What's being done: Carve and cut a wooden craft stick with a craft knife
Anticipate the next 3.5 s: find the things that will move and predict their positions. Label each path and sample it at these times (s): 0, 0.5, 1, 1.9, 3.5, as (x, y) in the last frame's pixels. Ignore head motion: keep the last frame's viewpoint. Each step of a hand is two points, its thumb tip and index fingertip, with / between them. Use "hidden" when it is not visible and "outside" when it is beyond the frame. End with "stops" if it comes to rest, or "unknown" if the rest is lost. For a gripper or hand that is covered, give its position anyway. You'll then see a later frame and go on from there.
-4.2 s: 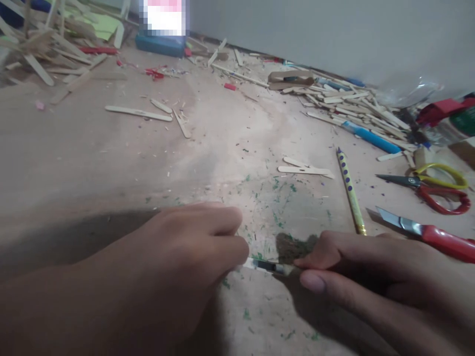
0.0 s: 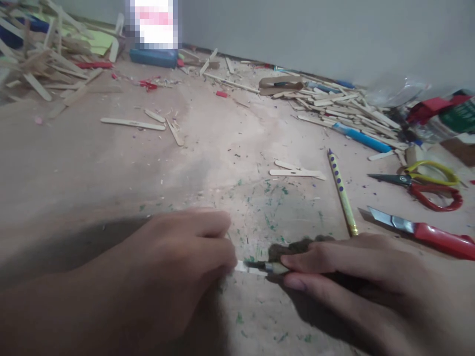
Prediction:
left hand: (206, 242)/(219, 284) (208, 245)/(207, 290) (205, 242)/(218, 285) (209, 246)/(209, 289) (205, 248)/(214, 289)
right hand: (271, 309)/(287, 284) (286, 268)/(289, 291) unknown

